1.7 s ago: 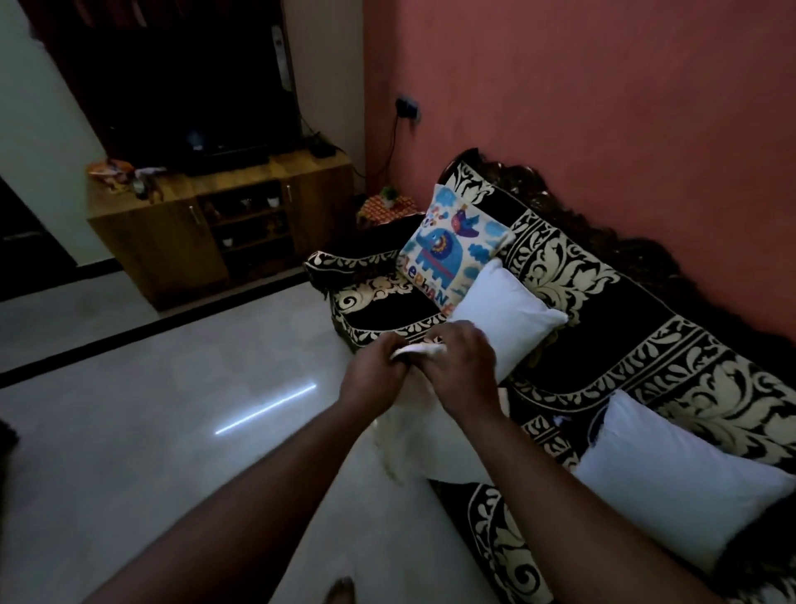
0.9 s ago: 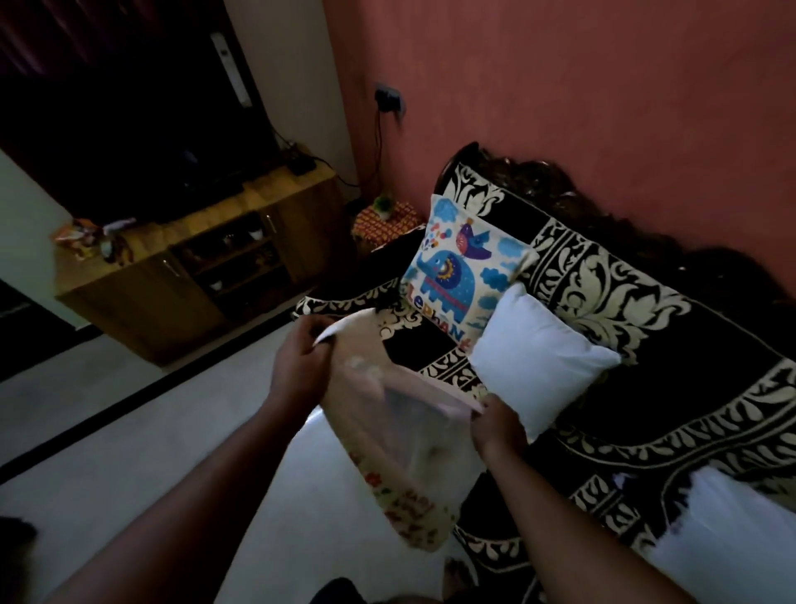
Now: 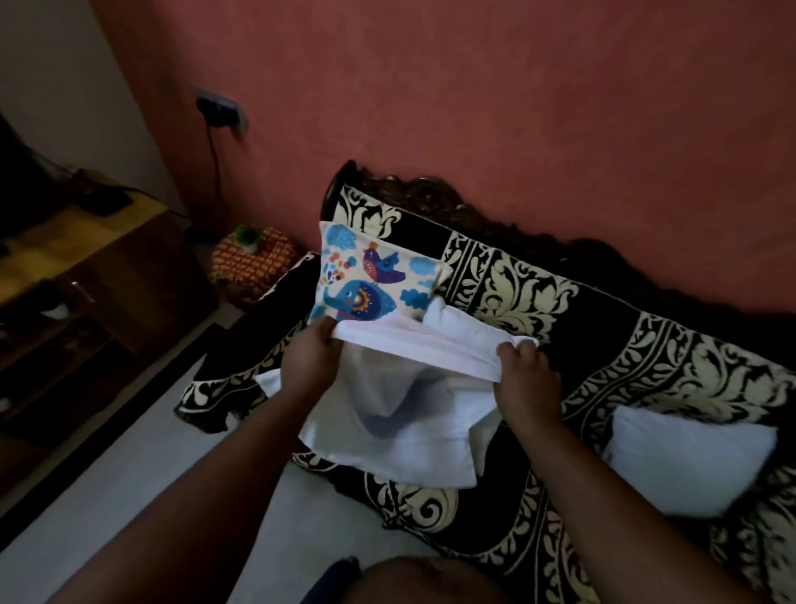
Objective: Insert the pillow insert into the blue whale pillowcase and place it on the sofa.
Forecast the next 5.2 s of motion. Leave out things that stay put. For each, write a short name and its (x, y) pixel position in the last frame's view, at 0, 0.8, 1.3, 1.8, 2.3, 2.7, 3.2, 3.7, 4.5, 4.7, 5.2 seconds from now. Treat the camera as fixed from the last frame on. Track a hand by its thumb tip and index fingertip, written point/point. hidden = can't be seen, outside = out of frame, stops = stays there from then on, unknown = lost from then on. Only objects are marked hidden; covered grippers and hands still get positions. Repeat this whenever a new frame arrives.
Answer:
blue whale pillowcase: (400, 405) (341, 359) (394, 367) (401, 389) (429, 401) (434, 392) (425, 381) (415, 395) (329, 414) (326, 424) (495, 451)
white pillow insert: (473, 330) (473, 330) (473, 330) (473, 330) (473, 330) (473, 330) (468, 353) (478, 379) (447, 417) (437, 428) (500, 492)
left hand: (336, 338)/(338, 335) (408, 333)/(408, 346) (361, 292)/(373, 298) (303, 366)/(298, 359) (358, 347)/(342, 355) (388, 344)/(378, 354) (387, 351)/(383, 372) (374, 360)/(365, 382) (314, 347)/(317, 369) (350, 353)/(348, 356) (510, 415)/(505, 408)
right hand: (504, 383)/(506, 361) (427, 397)/(444, 375) (434, 383)/(451, 364) (479, 368)/(478, 377) (494, 377)/(505, 378) (482, 379)/(489, 373) (460, 361)/(485, 326) (484, 382)/(491, 357) (497, 457)/(502, 405) (497, 474)/(497, 411) (485, 443)/(474, 404)

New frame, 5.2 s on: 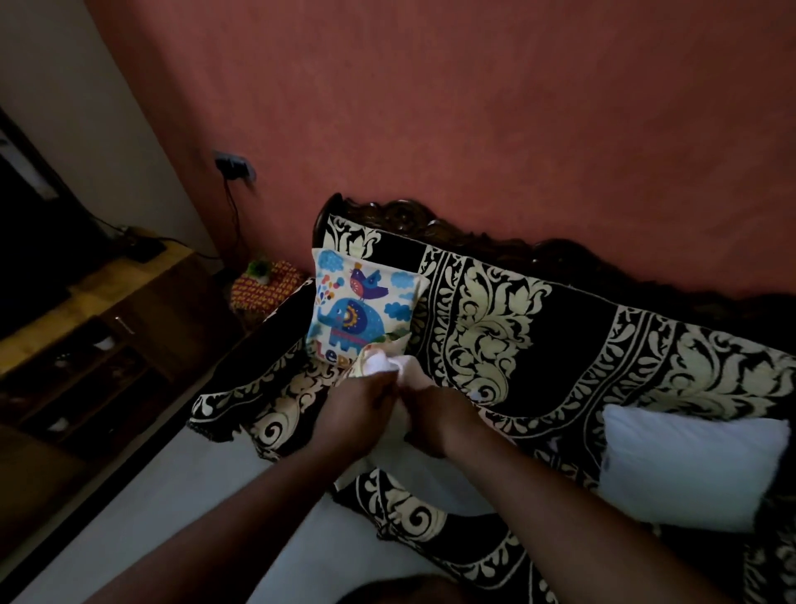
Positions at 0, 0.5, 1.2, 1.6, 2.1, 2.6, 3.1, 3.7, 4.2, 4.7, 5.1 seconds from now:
blue whale pillowcase: (392, 417) (381, 341) (347, 316) (362, 314) (363, 402) (395, 305) (445, 316) (403, 392) (440, 367) (473, 345) (450, 436)
white pillow insert: (435, 473) (444, 457) (432, 393) (447, 379) (426, 432) (447, 360) (487, 346) (465, 403) (469, 410) (474, 417) (427, 394)
left hand: (402, 383)/(406, 381) (406, 396)/(376, 387) (391, 328)/(378, 338) (395, 327)/(381, 328) (403, 333)/(415, 317) (377, 376)/(362, 376) (456, 374)/(439, 379) (456, 285)/(455, 291) unknown
right hand: (402, 418)/(396, 385) (397, 395)/(409, 351) (499, 409)/(531, 385) (448, 379)/(493, 353) (411, 381)/(419, 347) (462, 305)/(492, 293) (488, 300)/(504, 299) (434, 366)/(447, 341) unknown

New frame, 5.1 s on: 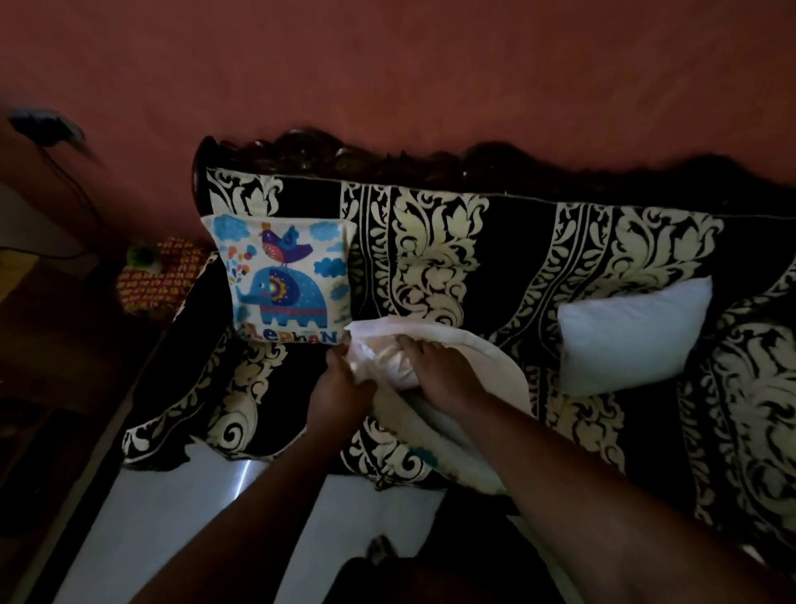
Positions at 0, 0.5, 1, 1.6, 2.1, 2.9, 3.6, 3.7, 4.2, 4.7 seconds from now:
blue whale pillowcase: (429, 405) (448, 388) (455, 391) (458, 368) (451, 366) (448, 384) (443, 381) (445, 373) (452, 367) (459, 301)
white pillow insert: (392, 364) (431, 388) (435, 393) hidden hidden hidden hidden hidden hidden hidden
left hand: (371, 383)/(345, 348) (389, 410)/(409, 374) (400, 422)/(406, 419) (413, 374)/(407, 366) (392, 359)/(386, 356) (401, 369)/(384, 374) (384, 359)/(392, 348) (403, 339)/(397, 325) (385, 361)/(381, 353) (376, 279)/(374, 277)
right hand: (410, 384)/(404, 342) (446, 411)/(431, 370) (472, 419)/(453, 380) (482, 413)/(479, 410) (499, 384)/(508, 404) (492, 372)/(507, 387) (507, 370)/(522, 378) (512, 364)/(527, 374) (533, 386)/(534, 387) (556, 302)/(554, 304)

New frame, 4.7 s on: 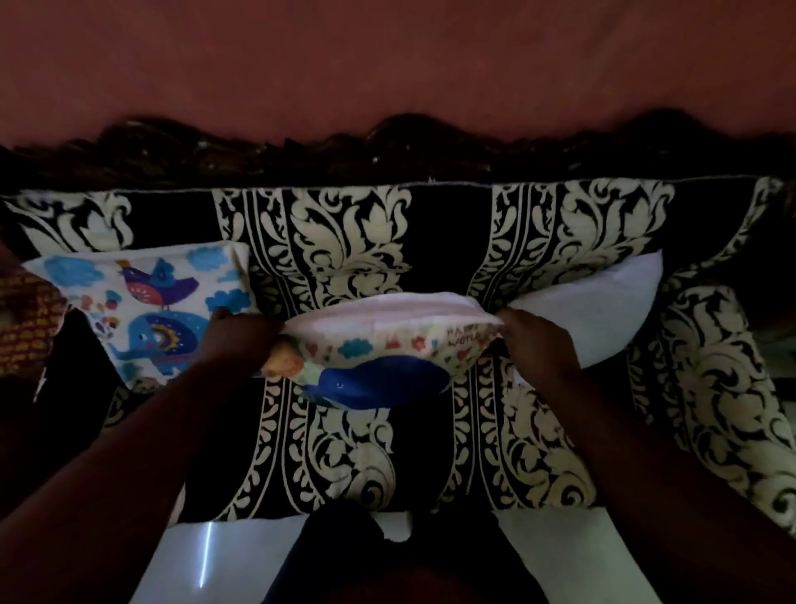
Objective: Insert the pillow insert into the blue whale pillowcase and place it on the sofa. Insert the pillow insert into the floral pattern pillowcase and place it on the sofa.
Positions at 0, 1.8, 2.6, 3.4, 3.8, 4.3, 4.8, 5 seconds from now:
blue whale pillowcase: (386, 352) (388, 302) (379, 296) (371, 339) (371, 339) (371, 339) hidden hidden
left hand: (274, 338)/(274, 330) (279, 263)/(281, 258) (278, 269)/(280, 260) (377, 342)/(367, 325) (756, 524)/(688, 450) unknown
right hand: (502, 334)/(500, 331) (501, 262)/(506, 265) (483, 258)/(490, 265) (486, 374)/(503, 368) outside outside unknown

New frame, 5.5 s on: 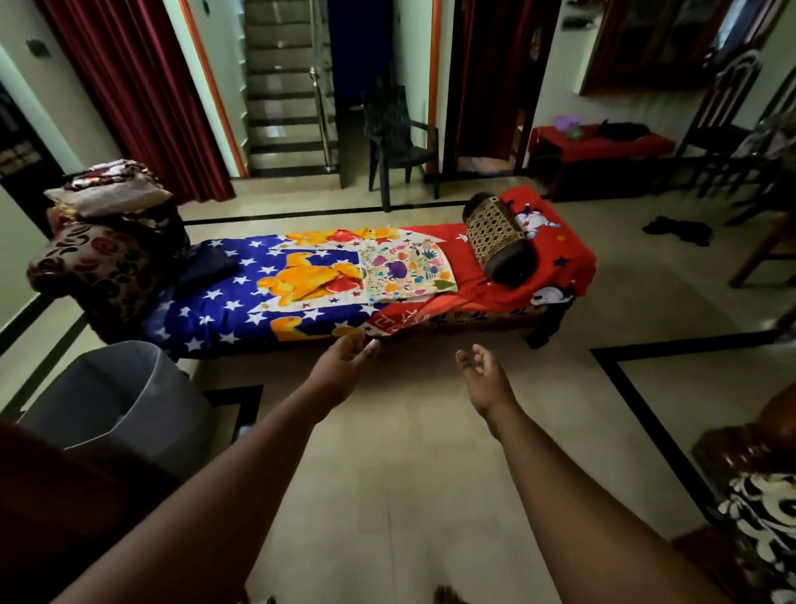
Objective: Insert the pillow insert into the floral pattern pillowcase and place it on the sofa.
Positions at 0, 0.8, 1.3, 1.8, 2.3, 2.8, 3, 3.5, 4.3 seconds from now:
floral pattern pillowcase: (405, 266) (405, 266) (405, 266) (405, 266) (408, 264) (397, 236) (383, 228) (364, 289) (362, 387)
left hand: (377, 342)/(374, 341) (385, 242)/(377, 246) (394, 224)/(385, 230) (423, 247)/(415, 259) (432, 263)/(423, 273) (401, 238)/(400, 237) (377, 206)/(379, 208) (353, 221)/(353, 229) (322, 335)/(310, 347)
right hand: (457, 352)/(473, 345) (429, 251)/(441, 256) (427, 232)/(435, 239) (443, 261)/(448, 264) (443, 279)/(447, 284) (411, 230)/(407, 226) (392, 205)/(388, 207) (353, 233)/(342, 235) (308, 326)/(304, 333)

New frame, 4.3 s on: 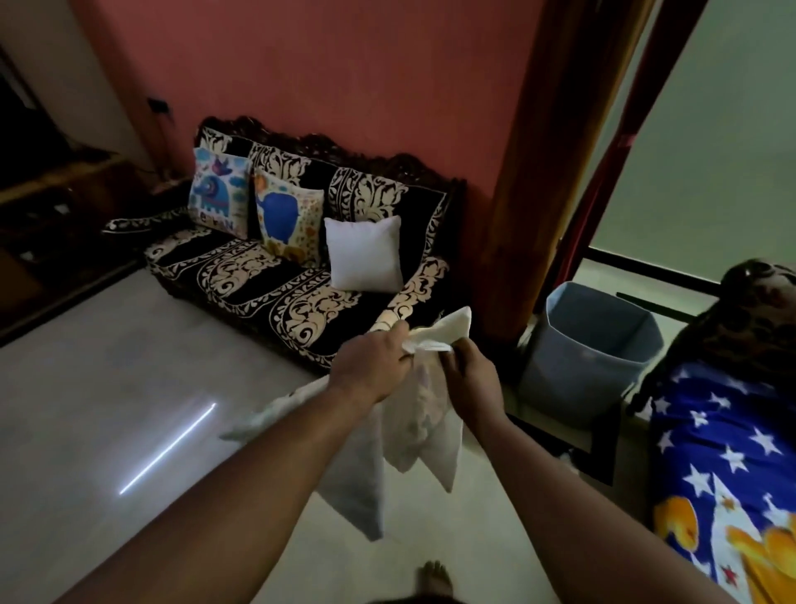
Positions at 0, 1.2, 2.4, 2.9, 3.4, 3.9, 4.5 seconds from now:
floral pattern pillowcase: (396, 423) (354, 352) (280, 273) (271, 265) (274, 237) (290, 237) (291, 234)
white pillow insert: (364, 254) (364, 254) (364, 254) (364, 254) (364, 254) (370, 248) (384, 275)
left hand: (414, 350)/(403, 333) (324, 283)/(326, 271) (258, 214)/(258, 200) (249, 234)/(242, 221) (225, 191)/(225, 193) (267, 206)/(262, 217) (270, 210)/(275, 217)
right hand: (441, 351)/(442, 352) (347, 291)/(339, 276) (300, 240)/(297, 225) (272, 208)/(270, 211) (302, 214)/(300, 208) (321, 236)/(332, 232) (353, 248)/(357, 242)

